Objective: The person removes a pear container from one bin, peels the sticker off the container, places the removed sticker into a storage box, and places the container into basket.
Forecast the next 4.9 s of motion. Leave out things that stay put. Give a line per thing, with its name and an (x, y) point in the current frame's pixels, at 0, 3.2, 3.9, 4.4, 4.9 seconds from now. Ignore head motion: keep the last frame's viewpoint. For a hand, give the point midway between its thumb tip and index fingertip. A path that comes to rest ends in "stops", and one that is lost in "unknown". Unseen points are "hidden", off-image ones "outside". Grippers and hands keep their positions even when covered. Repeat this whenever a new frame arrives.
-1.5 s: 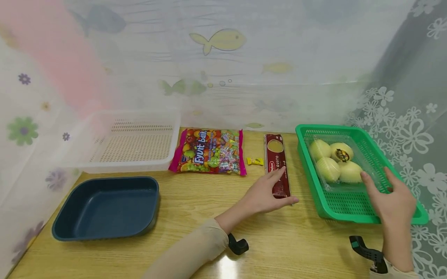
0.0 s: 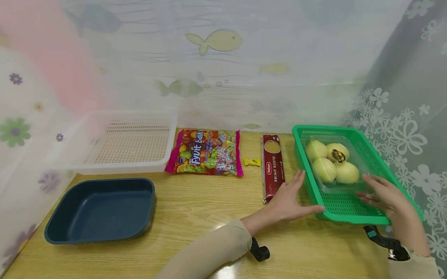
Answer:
clear plastic container of pears: (336, 162) hidden (331, 169) (330, 177) (327, 170)
left hand: (311, 187) (294, 163) (288, 135) (294, 151) (289, 155)

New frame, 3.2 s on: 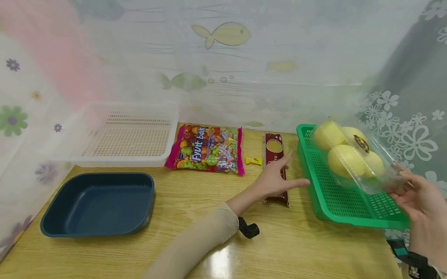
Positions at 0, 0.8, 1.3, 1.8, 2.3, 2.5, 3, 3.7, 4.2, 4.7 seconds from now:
clear plastic container of pears: hidden (338, 172) (336, 180) (333, 173) (331, 162) (333, 163) (333, 161) (331, 155) (318, 160) (288, 167)
black and gold sticker: hidden (344, 158) (342, 165) (337, 159) (333, 148) (336, 151) (336, 147) (334, 142) (321, 149) (289, 156)
left hand: (297, 163) (293, 134) (298, 152) (293, 155) (291, 151) (293, 152) (293, 150) (292, 149) (282, 156) (254, 167)

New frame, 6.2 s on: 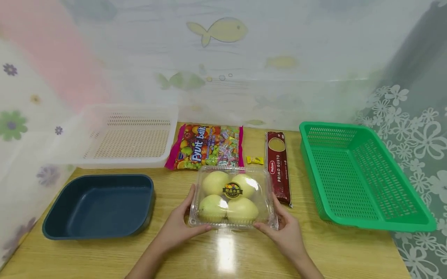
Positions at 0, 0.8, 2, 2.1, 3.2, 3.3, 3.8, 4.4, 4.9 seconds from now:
left hand: (201, 203) (202, 203) (211, 194) stops
right hand: (262, 207) (261, 206) (267, 192) (265, 190) (236, 197) stops

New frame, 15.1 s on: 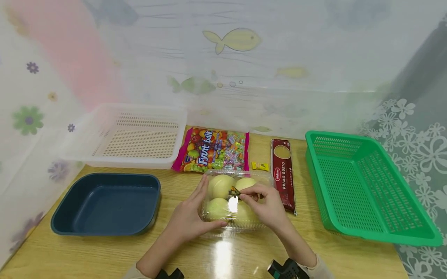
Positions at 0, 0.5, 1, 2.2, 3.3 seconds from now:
black and gold sticker: (235, 192) (234, 193) (235, 193) (243, 187) (287, 177)
left hand: (216, 198) (216, 199) (216, 199) (215, 198) (206, 200)
right hand: (237, 195) (237, 197) (238, 196) (249, 188) (277, 202)

